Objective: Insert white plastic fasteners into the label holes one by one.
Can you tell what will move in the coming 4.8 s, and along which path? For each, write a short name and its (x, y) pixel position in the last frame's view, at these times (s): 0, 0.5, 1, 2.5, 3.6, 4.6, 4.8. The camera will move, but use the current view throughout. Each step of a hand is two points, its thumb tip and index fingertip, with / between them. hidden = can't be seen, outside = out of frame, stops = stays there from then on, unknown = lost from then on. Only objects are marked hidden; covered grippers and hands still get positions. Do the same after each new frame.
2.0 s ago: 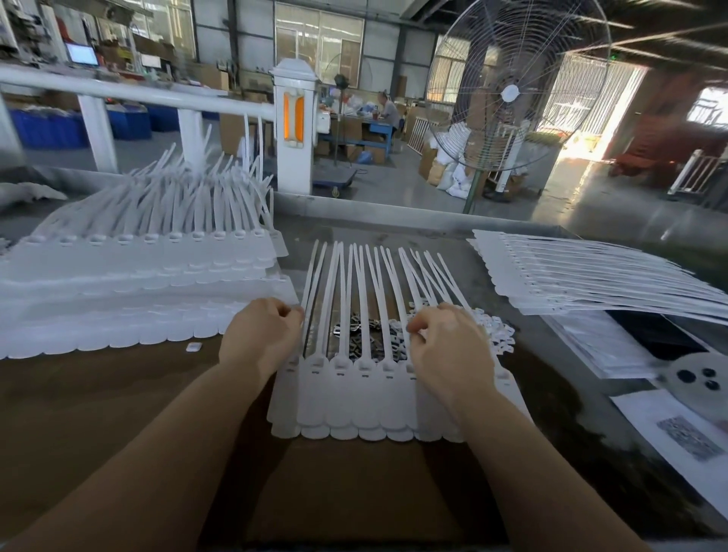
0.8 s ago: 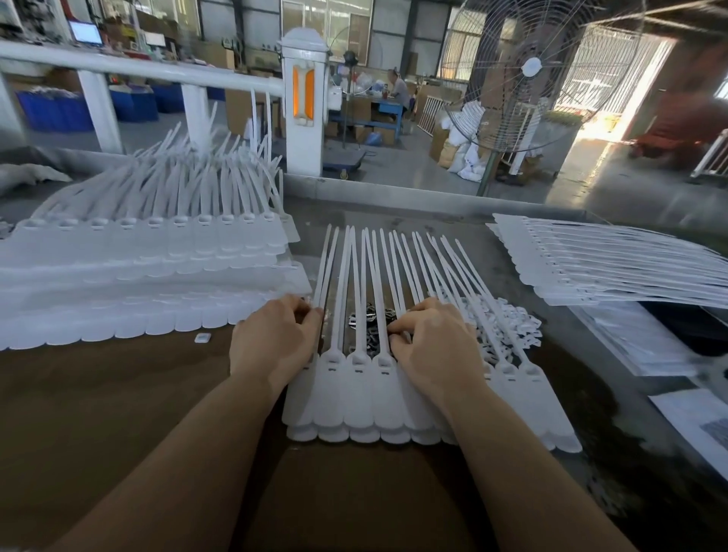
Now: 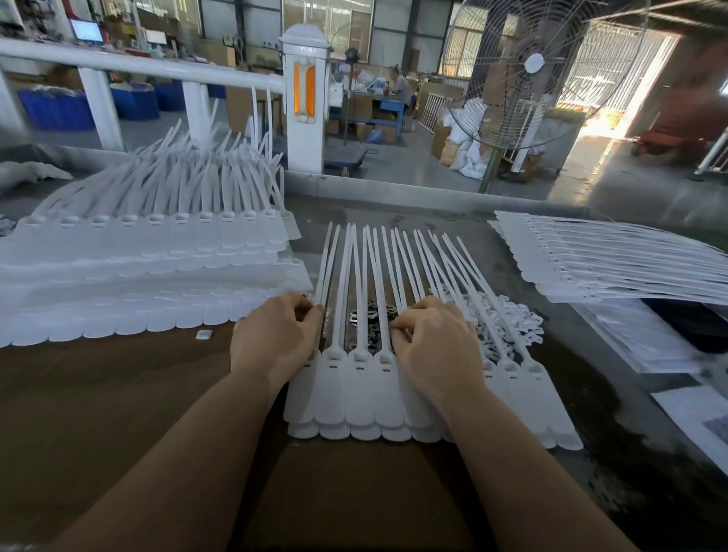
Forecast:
right hand: (395, 320)/(387, 316) (392, 325)/(386, 319) (394, 333)/(383, 323) (409, 313)/(399, 302) (465, 315)/(454, 301) (399, 324)/(386, 312) (377, 324)/(373, 312)

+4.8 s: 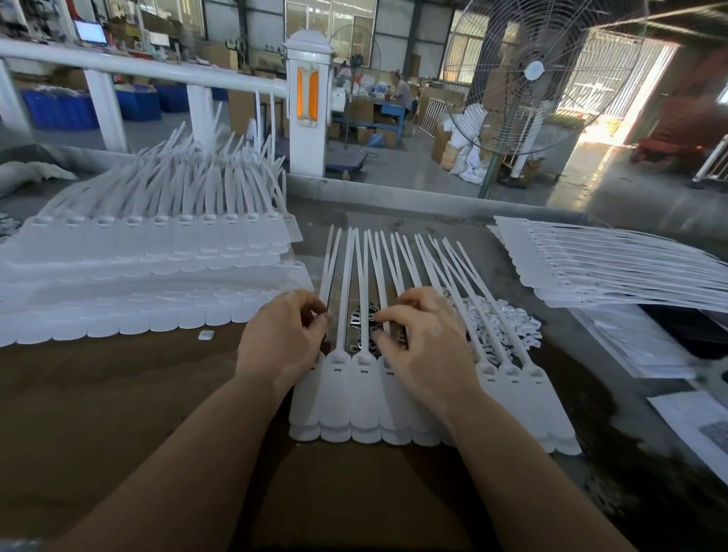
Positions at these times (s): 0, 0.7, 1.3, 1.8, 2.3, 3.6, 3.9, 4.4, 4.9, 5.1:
small metal locking clip: hidden hidden (361, 320) (346, 307) (326, 319) (317, 335) (313, 330) (310, 329) (314, 347) (312, 349)
left hand: (327, 309)/(327, 304) (325, 307)/(327, 304) (356, 323)/(360, 312) (340, 306)/(347, 309) (323, 319)/(325, 317) (314, 337)/(318, 327) (309, 333)/(315, 325) (308, 336)/(309, 326) (315, 346)/(310, 328) (311, 342)/(312, 331)
right hand: (378, 326)/(375, 314) (377, 313)/(371, 308) (366, 314)/(361, 310) (368, 312)/(364, 310) (370, 313)/(365, 310) (384, 317)/(377, 309) (380, 307)/(378, 307) (378, 310)/(374, 312) stops

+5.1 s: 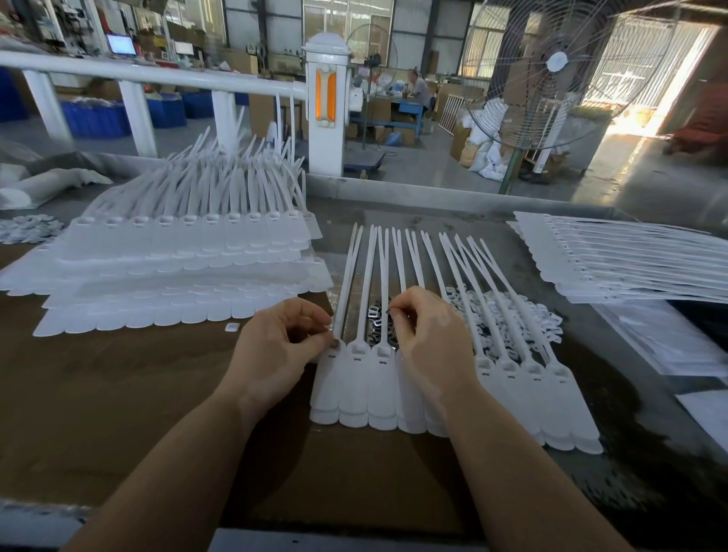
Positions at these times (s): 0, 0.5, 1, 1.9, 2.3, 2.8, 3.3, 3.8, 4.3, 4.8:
small metal locking clip: (389, 306) (386, 307) (386, 309) (387, 307) (388, 308) (386, 309) (382, 311) (380, 314) (380, 310) (368, 314)
left hand: (332, 334)/(333, 322) (335, 339)/(333, 323) (314, 334)/(329, 331) (334, 328)/(332, 334) (337, 335)/(329, 335) (331, 335)/(331, 329) (333, 332)/(331, 330) (336, 332)/(332, 329) (353, 305)/(362, 300) (364, 311)/(368, 313)
right hand: (394, 304)/(390, 308) (392, 304)/(386, 307) (393, 305)/(386, 307) (393, 305)/(387, 305) (393, 305)/(387, 306) (392, 305)/(386, 308) (385, 309)/(377, 305) (386, 310)/(379, 307) (384, 313)/(375, 306) (374, 310)/(380, 296)

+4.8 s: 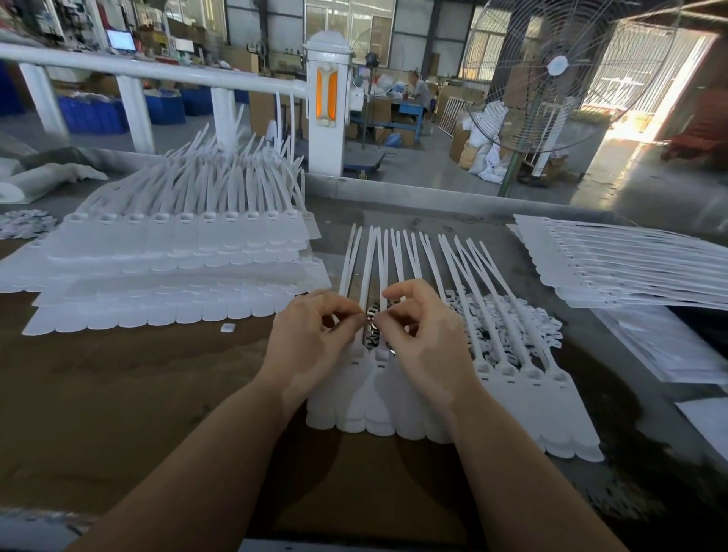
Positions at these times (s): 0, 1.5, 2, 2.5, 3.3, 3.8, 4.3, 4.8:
small metal locking clip: (367, 316) (358, 355) stops
small metal locking clip: hidden hidden hidden hidden (391, 308) (384, 337) (385, 356) (386, 362)
left hand: (363, 313)/(367, 316) (358, 338)/(359, 339) stops
right hand: (373, 312)/(380, 299) (400, 320)/(394, 302) (395, 319)/(387, 306) (394, 321)/(389, 317) (393, 308)/(388, 304) (388, 331)/(380, 329) (384, 343)/(378, 349) (405, 328)/(387, 330)

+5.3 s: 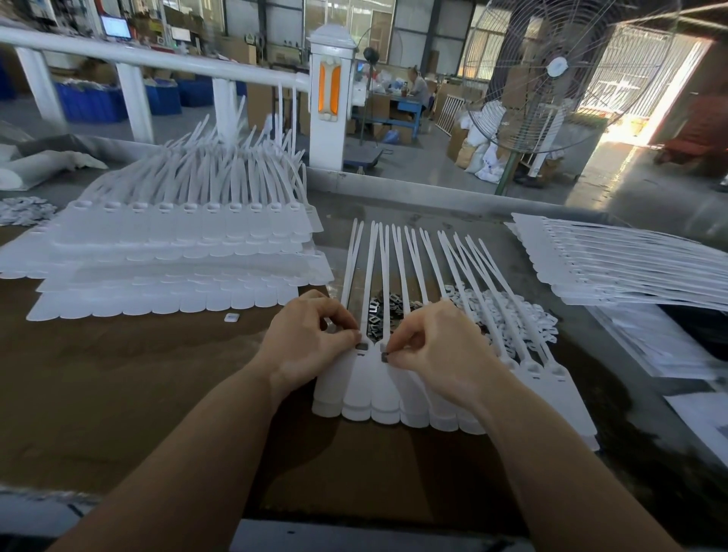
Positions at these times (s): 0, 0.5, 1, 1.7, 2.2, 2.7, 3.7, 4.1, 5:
small metal locking clip: hidden hidden hidden hidden hidden (407, 298) hidden hidden (412, 351)
left hand: (362, 331)/(361, 331) (363, 329)/(361, 331) (363, 331)/(361, 332) (363, 331)/(361, 332) (362, 330)/(361, 331) (362, 331)/(361, 331) (363, 332)/(362, 333) (362, 331)/(361, 332) (375, 337)/(374, 339)
right hand: (380, 352)/(377, 350) (388, 338)/(382, 341) (402, 317)/(387, 321) (397, 315)/(385, 295) (396, 306)/(391, 302) (414, 288)/(408, 293) (396, 351)/(385, 347) (380, 362)/(372, 358) (426, 335)/(419, 334)

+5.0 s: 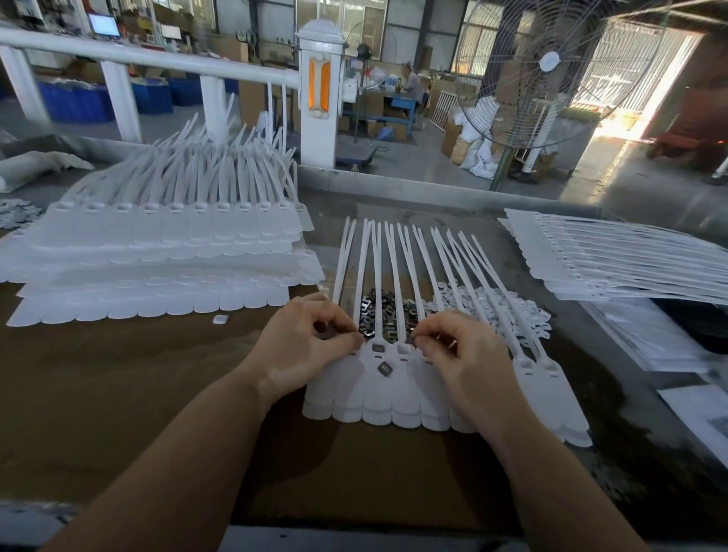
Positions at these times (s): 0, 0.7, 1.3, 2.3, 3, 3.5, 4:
small metal locking clip: (384, 369) (384, 369) (382, 365) (427, 337) (430, 348) stops
right hand: (417, 333)/(409, 332) (411, 333)/(402, 329) (379, 367)/(382, 363) (433, 327)/(426, 330) (434, 334)/(434, 344) (438, 332)/(425, 335) (441, 345)/(403, 346)

